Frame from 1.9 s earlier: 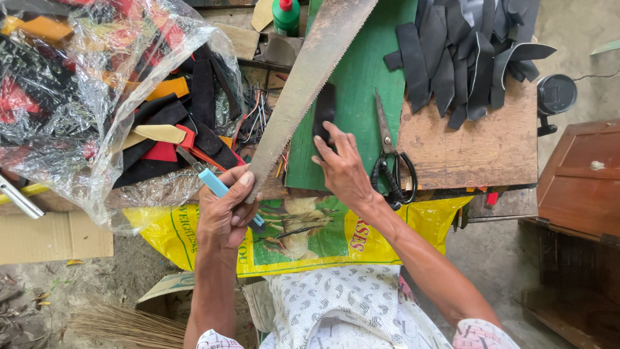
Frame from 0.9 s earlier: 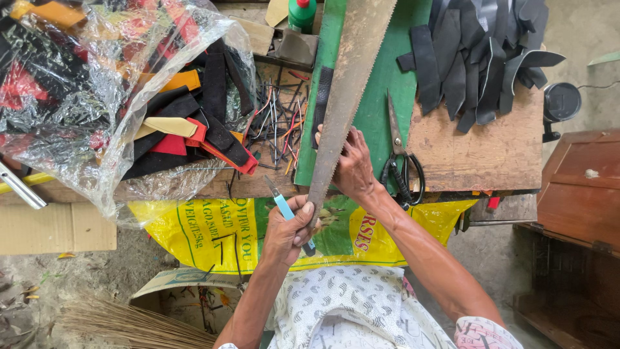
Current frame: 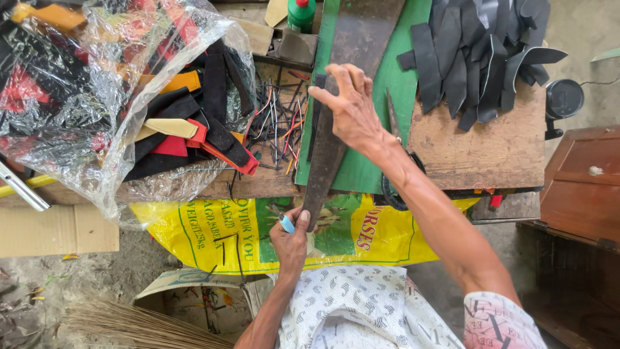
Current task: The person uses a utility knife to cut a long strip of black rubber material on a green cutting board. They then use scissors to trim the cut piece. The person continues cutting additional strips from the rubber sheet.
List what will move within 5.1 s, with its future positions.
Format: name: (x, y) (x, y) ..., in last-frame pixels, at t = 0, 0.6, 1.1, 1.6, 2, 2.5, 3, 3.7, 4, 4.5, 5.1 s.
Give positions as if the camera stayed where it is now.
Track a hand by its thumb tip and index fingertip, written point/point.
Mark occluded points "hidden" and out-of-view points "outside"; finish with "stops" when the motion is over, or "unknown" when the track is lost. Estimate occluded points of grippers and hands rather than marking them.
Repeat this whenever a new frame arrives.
rusty hand saw blade: (351, 63) (348, 78) (344, 87) (345, 92) (344, 94) (343, 84) stops
light blue utility knife: (289, 226) (288, 231) (288, 217) (292, 224) (293, 225) (290, 208) stops
left hand: (306, 212)/(309, 208) (307, 216)/(308, 212) (308, 202)/(311, 203) (313, 211)/(317, 211) (312, 211)/(316, 212) (310, 198)/(312, 203) (313, 195)/(314, 203) stops
right hand: (339, 105)/(316, 90) (341, 103)/(327, 77) (317, 129)/(330, 96) (309, 160)/(326, 105) (330, 146)/(336, 113) (329, 128)/(333, 93) (330, 126)/(332, 90) (331, 125)/(334, 89) (332, 122)/(334, 89) (328, 135)/(333, 90) (324, 148)/(333, 88)

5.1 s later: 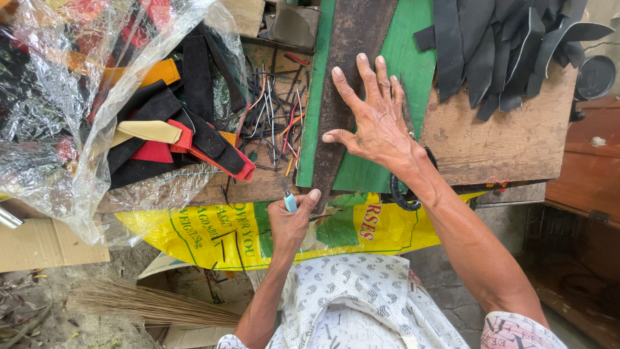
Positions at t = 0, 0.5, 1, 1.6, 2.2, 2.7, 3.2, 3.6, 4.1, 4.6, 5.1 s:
rusty hand saw blade: (351, 63) (352, 61) (364, 34) stops
light blue utility knife: (291, 203) (284, 209) (295, 139) (279, 81) (293, 92) (275, 85) (279, 62) (283, 66) (277, 61) (288, 73) (290, 70)
left hand: (315, 193)/(317, 202) (304, 198)/(305, 208) (290, 130)/(300, 121) (287, 64)/(297, 78) (285, 60)/(294, 76) (281, 65)/(292, 75) (287, 62)/(281, 52) (291, 68)/(290, 65) (288, 64)/(284, 56) (287, 66)/(284, 59) (288, 69)/(285, 58)

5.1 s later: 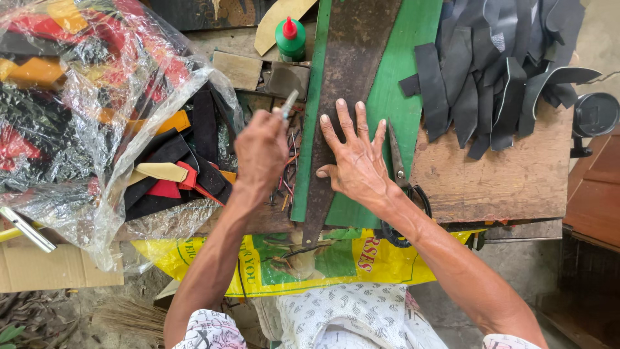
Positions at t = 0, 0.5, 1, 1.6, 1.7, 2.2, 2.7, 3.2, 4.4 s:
light blue utility knife: (281, 120) (265, 104) (265, 101) (268, 118) (287, 138) (277, 128) (266, 105) (278, 131) (286, 149)
left hand: (278, 120)/(276, 110) (274, 112)/(271, 113) (272, 111)/(271, 107) (274, 107)/(284, 126) (275, 107)/(284, 122) (277, 106)/(287, 118) (274, 111)/(269, 105) (276, 109)/(283, 127) (286, 153)/(287, 156)

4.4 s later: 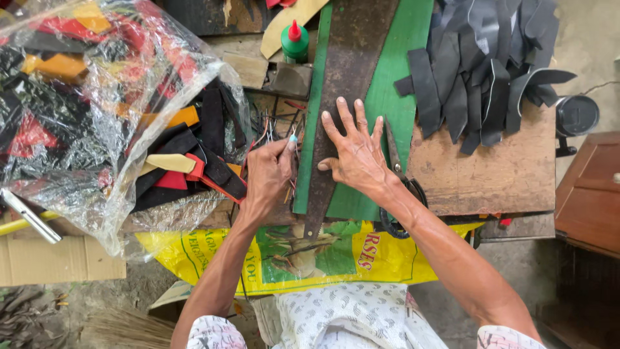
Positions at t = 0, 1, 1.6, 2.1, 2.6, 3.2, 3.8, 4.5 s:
light blue utility knife: (292, 143) (314, 125) (316, 127) (318, 127) (319, 127) (312, 172) (311, 152) (317, 125)
left hand: (292, 147)/(292, 151) (316, 127)/(318, 122) (316, 129)/(319, 125) (318, 132)/(318, 133) (318, 132)/(319, 135) (312, 179)/(313, 175) (310, 155)/(310, 150) (318, 129)/(318, 124)

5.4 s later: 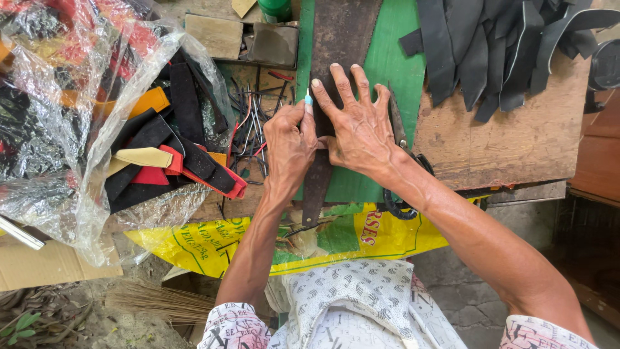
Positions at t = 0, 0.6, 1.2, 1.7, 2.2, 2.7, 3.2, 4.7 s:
rusty hand saw blade: (336, 64) (336, 64) (336, 64) (336, 64) (336, 64) (336, 64) (336, 64) (308, 86)
light blue utility knife: (308, 103) (306, 160) (302, 111) (306, 102) (307, 103) (308, 111) (303, 173) (239, 213)
left hand: (309, 107)/(309, 109) (305, 166)/(308, 161) (301, 117)/(302, 109) (306, 107)/(307, 99) (307, 108)/(309, 105) (308, 115)/(308, 119) (303, 177)/(304, 177) (261, 202)/(252, 205)
right hand: (327, 145)/(317, 83) (323, 145)/(316, 80) (321, 145)/(314, 82) (324, 145)/(315, 82) (324, 144)/(315, 83) (327, 144)/(316, 83) (323, 143)/(315, 80) (332, 120)/(337, 87)

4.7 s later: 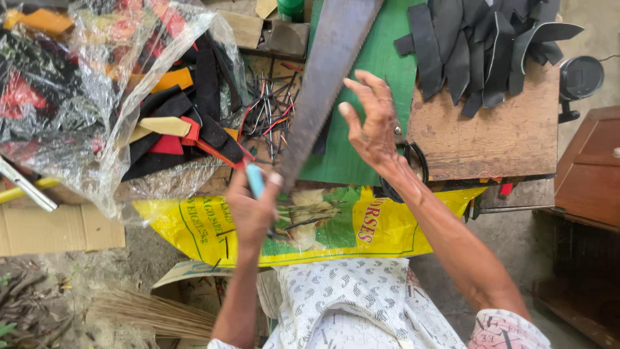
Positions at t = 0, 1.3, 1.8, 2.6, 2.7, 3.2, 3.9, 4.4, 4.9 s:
rusty hand saw blade: (325, 73) (332, 56) (332, 56) (332, 56) (332, 56) (332, 56) (332, 56) (332, 56) (332, 74)
light blue utility knife: (257, 184) (287, 154) (259, 185) (258, 222) (258, 218) (257, 214) (256, 211) (266, 210) (254, 199)
black rubber strip: (323, 136) (333, 173) (451, 94) hidden hidden hidden hidden hidden hidden
black rubber strip: (224, 144) (224, 144) (224, 144) (224, 144) (224, 144) (248, 138) (350, 132) (347, 128) (344, 130)
left hand: (277, 175)/(269, 178) (317, 145)/(294, 144) (274, 169)/(272, 166) (247, 198)/(266, 203) (249, 197)/(267, 202) (250, 196)/(267, 201) (251, 193)/(267, 198) (280, 195)/(279, 195) (273, 185)/(268, 176)
right hand: (343, 109)/(349, 80) (333, 179)/(346, 148) (453, 90)/(482, 61) (230, 173)/(215, 128) (222, 166)/(212, 123) (257, 157)/(245, 131) (359, 92)/(358, 80) (353, 160)/(357, 137) (336, 170)/(345, 133)

